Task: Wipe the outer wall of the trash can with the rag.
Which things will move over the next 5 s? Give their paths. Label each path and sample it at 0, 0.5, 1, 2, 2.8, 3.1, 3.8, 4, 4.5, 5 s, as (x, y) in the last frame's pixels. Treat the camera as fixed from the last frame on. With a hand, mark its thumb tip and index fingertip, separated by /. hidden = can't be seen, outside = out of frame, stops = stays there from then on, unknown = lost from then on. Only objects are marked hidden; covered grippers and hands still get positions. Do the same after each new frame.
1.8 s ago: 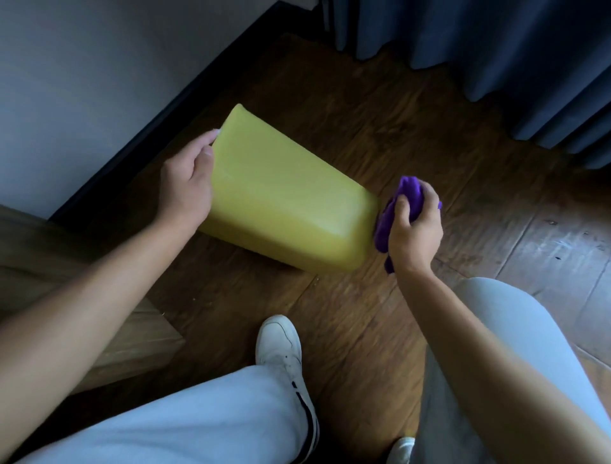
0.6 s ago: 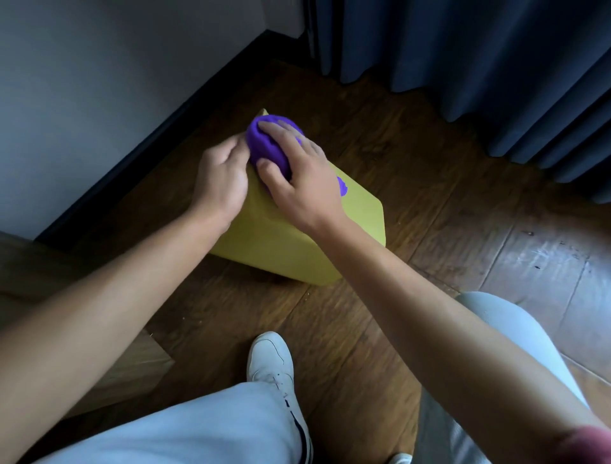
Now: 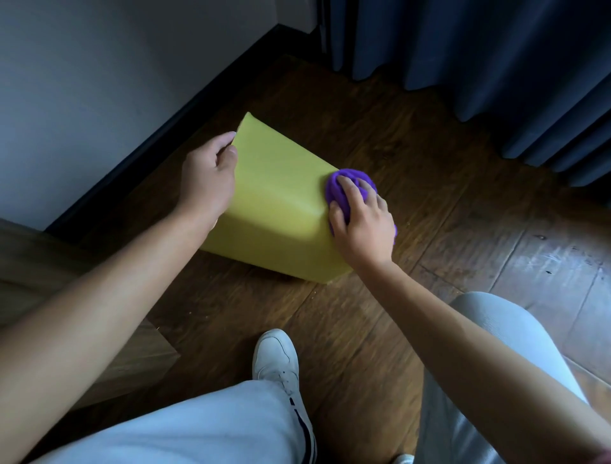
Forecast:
yellow-green plastic trash can: (284, 204) (297, 208) (298, 215) (330, 217) (319, 188) (298, 185) (293, 184) (292, 185) (283, 182) (279, 190)
purple rag: (353, 196) (394, 209) (331, 161) (417, 206) (385, 215) (362, 199) (354, 236) (328, 271) (370, 201) (338, 255)
left hand: (231, 149)/(236, 134) (250, 153)/(257, 134) (276, 170)/(292, 156) (343, 247)/(339, 242) (298, 231)/(294, 216) (310, 243)/(297, 240) (324, 238)/(310, 240) (323, 239)/(309, 241) (318, 214)/(306, 216) (307, 206)/(297, 214)
right hand: (335, 206)/(343, 181) (387, 210)/(397, 187) (328, 165)/(324, 134) (417, 214)/(397, 194) (380, 234)/(370, 210) (356, 229)/(347, 208) (365, 215)/(371, 191) (345, 252)/(350, 237) (391, 184)/(388, 167) (356, 238)/(368, 232)

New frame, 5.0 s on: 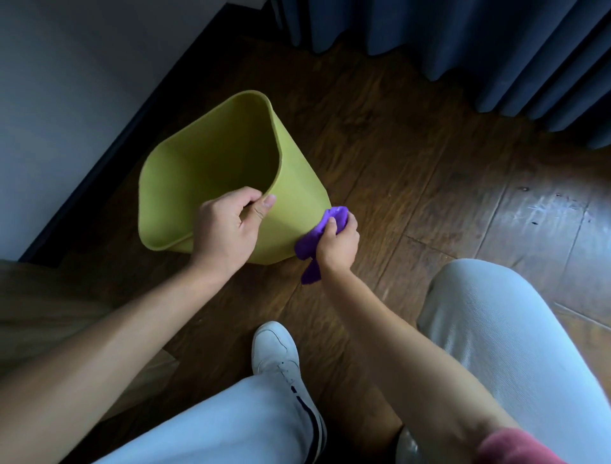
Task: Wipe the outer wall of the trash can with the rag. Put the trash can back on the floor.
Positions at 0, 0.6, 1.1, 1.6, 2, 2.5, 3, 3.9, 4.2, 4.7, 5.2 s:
yellow-green plastic trash can: (237, 182) (252, 202) (249, 205) (242, 206) (280, 226) (288, 232) (301, 242) (213, 219) (176, 203) (161, 207) (189, 196)
purple rag: (319, 239) (310, 198) (365, 216) (356, 204) (401, 213) (390, 217) (404, 212) (282, 147) (246, 122) (225, 128) (246, 108)
left hand: (269, 194)/(262, 204) (231, 152)/(231, 182) (194, 135)/(204, 169) (243, 180)/(243, 146) (309, 265)/(339, 245) (218, 184)/(213, 160) (215, 241)/(204, 209) (134, 258)/(110, 226) (98, 240)/(75, 214) (81, 247)/(55, 220) (110, 230)/(85, 204)
right hand: (334, 218)/(347, 210) (308, 192)/(325, 169) (378, 197)/(384, 183) (371, 145)/(352, 165) (350, 158)/(362, 153) (367, 196)/(364, 159) (387, 196)/(381, 163) (265, 148)/(236, 115) (213, 122)/(182, 97) (191, 129)/(163, 108) (205, 110)/(184, 91)

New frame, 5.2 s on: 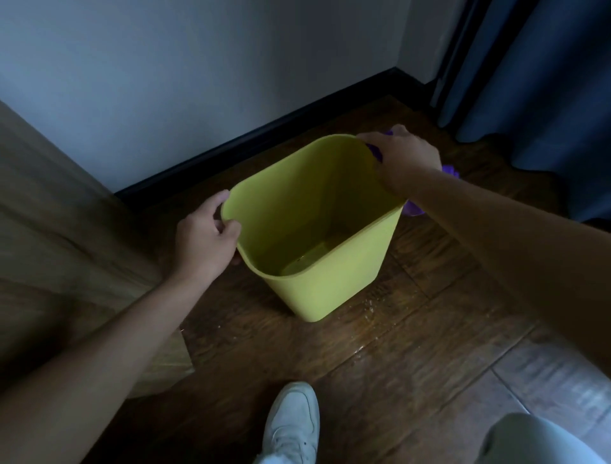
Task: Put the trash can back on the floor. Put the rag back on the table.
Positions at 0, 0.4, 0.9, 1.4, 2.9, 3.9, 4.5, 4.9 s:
yellow-green plastic trash can: (313, 225) (319, 223) (328, 216) stops
purple rag: (411, 172) (423, 180) (430, 166) (590, 262) hidden hidden hidden hidden
left hand: (232, 222)/(225, 188) (242, 223)/(239, 187) (262, 188)/(264, 179) (591, 221)/(571, 225) unknown
right hand: (371, 157)/(360, 131) (391, 166)/(381, 140) (417, 148)/(425, 111) outside unknown

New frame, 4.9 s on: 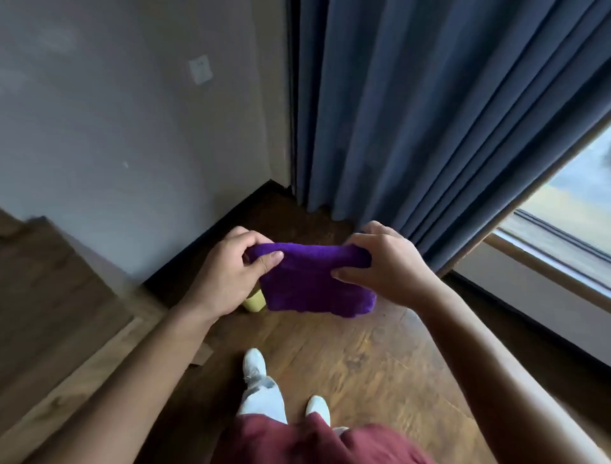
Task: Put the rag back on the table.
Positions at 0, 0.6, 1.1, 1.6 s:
purple rag: (313, 277) (16, 441) outside (40, 332)
left hand: (280, 257)/(278, 254) outside outside outside
right hand: (331, 275)/(339, 254) (58, 387)/(60, 362) (29, 347)/(20, 336) (44, 298)/(40, 287)

